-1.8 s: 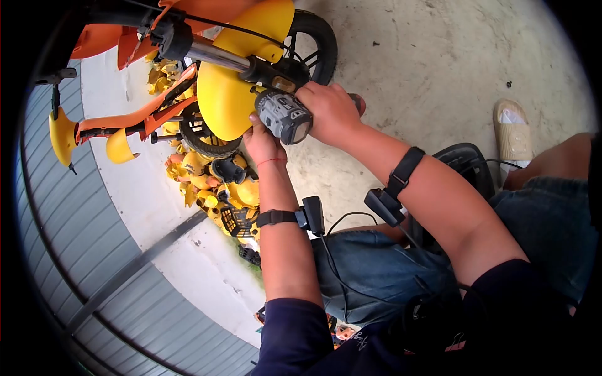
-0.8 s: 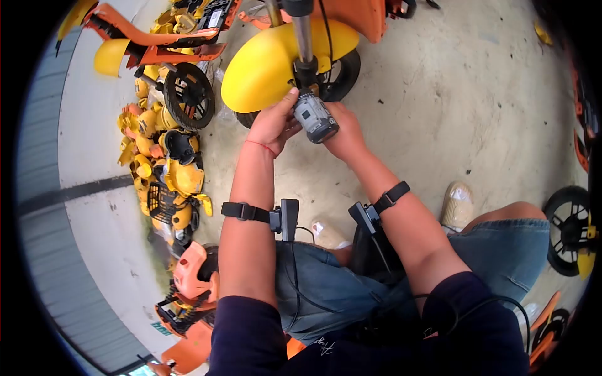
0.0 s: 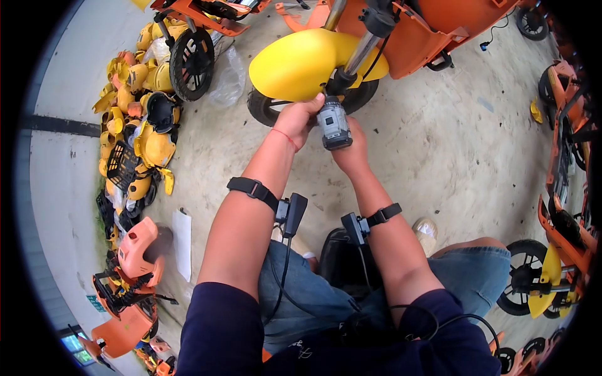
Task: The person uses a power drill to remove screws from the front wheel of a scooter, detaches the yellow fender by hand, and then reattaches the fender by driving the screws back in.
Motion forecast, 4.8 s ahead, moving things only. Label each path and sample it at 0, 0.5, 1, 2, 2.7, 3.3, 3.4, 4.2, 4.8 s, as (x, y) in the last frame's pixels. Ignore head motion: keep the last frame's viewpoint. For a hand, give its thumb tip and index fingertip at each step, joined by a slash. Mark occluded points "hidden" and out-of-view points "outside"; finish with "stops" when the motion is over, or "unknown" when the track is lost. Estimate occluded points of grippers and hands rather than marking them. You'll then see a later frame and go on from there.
gray cordless power drill: (334, 125) (335, 125) (330, 115) (331, 126) (331, 125) (330, 116) stops
left hand: (323, 93)/(328, 97) (321, 92)/(331, 98) (355, 124)/(346, 122) (327, 94)/(331, 103) (322, 93)/(333, 103) (351, 124)/(345, 121) (351, 126)/(345, 121) (349, 122)/(345, 121) (351, 121)/(347, 122)

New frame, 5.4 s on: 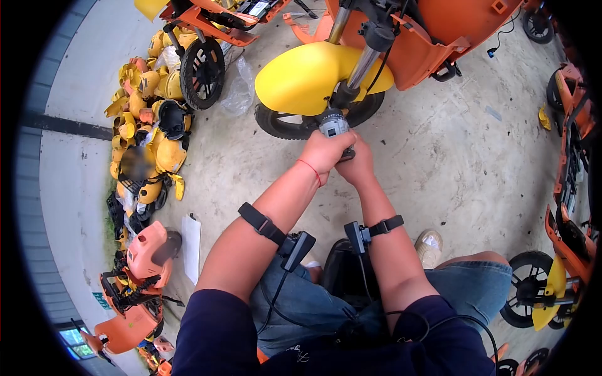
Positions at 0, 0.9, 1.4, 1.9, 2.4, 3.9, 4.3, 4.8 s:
gray cordless power drill: (334, 127) (337, 141) (337, 140) (336, 139) (337, 137) (336, 129) (336, 129) (335, 142)
left hand: (354, 136)/(350, 136) (331, 106)/(337, 114) (324, 106)/(333, 109) (320, 107)/(336, 111) (317, 107)/(338, 112) (352, 122)/(341, 128) (344, 117)/(337, 129) (334, 107)/(336, 115)
right hand: (332, 151)/(341, 140) (332, 146)/(337, 133) (332, 150)/(337, 135) (331, 149)/(336, 134) (330, 148)/(336, 135) (344, 151)/(350, 137) (344, 151)/(349, 137) (337, 150)/(342, 130)

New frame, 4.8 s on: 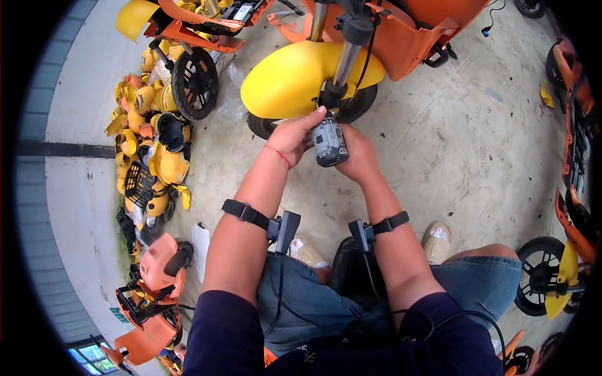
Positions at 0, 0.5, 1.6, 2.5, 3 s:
left hand: (322, 108)/(326, 115) (314, 107)/(323, 112) (307, 109)/(328, 113) (303, 112)/(331, 112) (302, 115)/(312, 122)
right hand: (332, 151)/(335, 129) (331, 151)/(334, 131) (332, 150)/(336, 134) (332, 150)/(337, 134) (318, 156)/(320, 140)

